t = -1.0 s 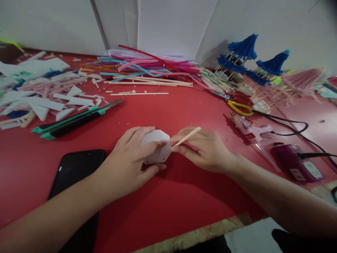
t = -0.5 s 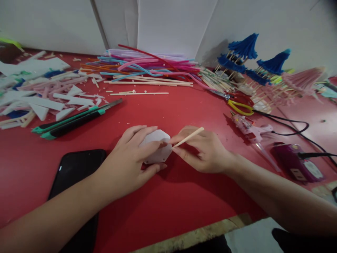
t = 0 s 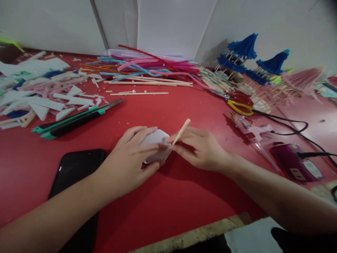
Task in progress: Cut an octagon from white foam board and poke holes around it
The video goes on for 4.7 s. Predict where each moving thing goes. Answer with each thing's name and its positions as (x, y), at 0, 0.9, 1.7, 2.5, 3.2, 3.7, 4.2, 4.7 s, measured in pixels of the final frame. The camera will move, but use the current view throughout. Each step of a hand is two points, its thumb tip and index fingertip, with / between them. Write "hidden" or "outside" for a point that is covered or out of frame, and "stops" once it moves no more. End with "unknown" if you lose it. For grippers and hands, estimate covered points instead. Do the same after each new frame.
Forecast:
pointed wooden stick: (181, 133) (187, 120) (183, 124) (182, 124) (188, 126) (186, 127) (185, 126) (181, 125)
left hand: (159, 160)/(167, 149) (161, 161)/(167, 149) (159, 160)/(163, 151) (145, 131)/(141, 139) (161, 162)/(161, 146) (164, 169)/(161, 148) (161, 164)/(162, 146) (161, 165)/(161, 147)
right hand: (173, 147)/(169, 149) (175, 133)/(173, 133) (173, 134)/(171, 136) (173, 135)/(170, 136) (174, 134)/(171, 135) (174, 135)/(171, 136) (174, 135)/(170, 136) (172, 134)/(169, 138)

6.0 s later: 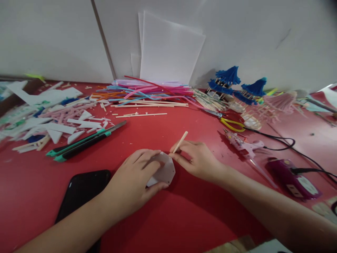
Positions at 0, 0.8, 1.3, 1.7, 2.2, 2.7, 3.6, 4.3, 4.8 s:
white foam board octagon: (160, 169) (160, 170) (160, 170) (160, 170) (160, 170) (160, 169) (155, 164) stops
pointed wooden stick: (179, 143) (183, 146) (182, 147) (184, 147) (178, 147) (180, 146) (187, 164) (187, 154) (183, 160)
left hand: (164, 183)/(164, 167) (163, 183)/(164, 165) (163, 183)/(164, 166) (164, 184)/(164, 166) (164, 184)/(165, 165) (167, 184)/(165, 159) (155, 176)/(157, 158) (161, 178)/(159, 155) (162, 178)/(159, 156)
right hand: (172, 154)/(170, 158) (173, 154)/(169, 157) (174, 155)/(167, 159) (173, 155)/(169, 158) (171, 155)/(169, 158) (171, 154)/(169, 159) (171, 170)/(166, 173) (176, 165)/(173, 166) (173, 170)/(171, 172)

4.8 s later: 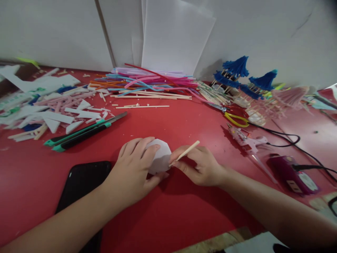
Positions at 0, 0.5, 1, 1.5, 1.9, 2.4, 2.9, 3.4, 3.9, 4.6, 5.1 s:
pointed wooden stick: (185, 153) (181, 159) (179, 162) (195, 141) (189, 145) (187, 148) (183, 150) (186, 150) (186, 150) (187, 149) (184, 151)
left hand: (162, 171)/(159, 149) (163, 170)/(160, 149) (160, 169)/(165, 154) (162, 174)/(162, 143) stops
right hand: (175, 163)/(172, 165) (176, 166)/(167, 172) (172, 169)/(167, 172) (180, 150)/(176, 152) (175, 155)/(172, 157) (174, 157)/(172, 159) (173, 158)/(170, 163) (174, 159)/(170, 162) (174, 157)/(171, 161) (175, 158)/(172, 163) (177, 157)/(171, 162)

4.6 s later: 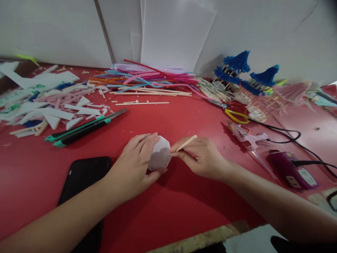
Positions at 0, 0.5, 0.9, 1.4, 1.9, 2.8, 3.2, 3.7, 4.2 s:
pointed wooden stick: (185, 144) (183, 146) (183, 149) (184, 148) (177, 150) (192, 132) (186, 134) (184, 134) (183, 133)
left hand: (163, 167)/(160, 140) (163, 168)/(160, 140) (162, 167)/(162, 140) (168, 180)/(147, 127) (158, 162)/(153, 132) (156, 162)/(156, 134) stops
right hand: (174, 153)/(170, 159) (176, 152)/(170, 158) (171, 155)/(170, 159) (170, 156)/(172, 157) (169, 158)/(165, 157) (178, 142)/(173, 142) stops

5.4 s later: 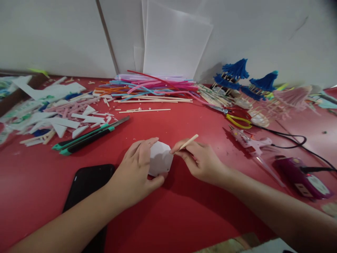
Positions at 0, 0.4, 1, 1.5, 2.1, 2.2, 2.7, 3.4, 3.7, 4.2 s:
pointed wooden stick: (186, 144) (184, 142) (185, 140) (185, 139) (184, 141) (184, 142) (184, 145) (184, 152) (179, 163) (189, 143)
left hand: (161, 170)/(158, 142) (161, 170)/(160, 142) (161, 169)/(160, 142) (161, 169)/(159, 142) (160, 170)/(158, 142) (160, 170)/(158, 142) (160, 170)/(158, 142) (165, 172)/(159, 143) (160, 167)/(163, 149) (158, 170)/(166, 151)
right hand: (180, 151)/(174, 154) (178, 150)/(173, 152) (178, 150)/(174, 152) (178, 148)/(175, 152) (176, 150)/(174, 154) (176, 150)/(174, 154) (175, 150)/(174, 155) (173, 160)/(169, 160) (170, 168)/(167, 169) (178, 152)/(172, 153)

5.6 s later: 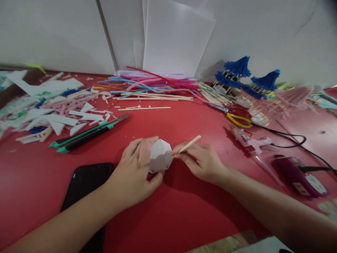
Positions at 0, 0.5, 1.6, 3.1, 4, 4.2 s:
pointed wooden stick: (187, 145) (186, 148) (186, 147) (194, 155) (189, 151) (185, 147)

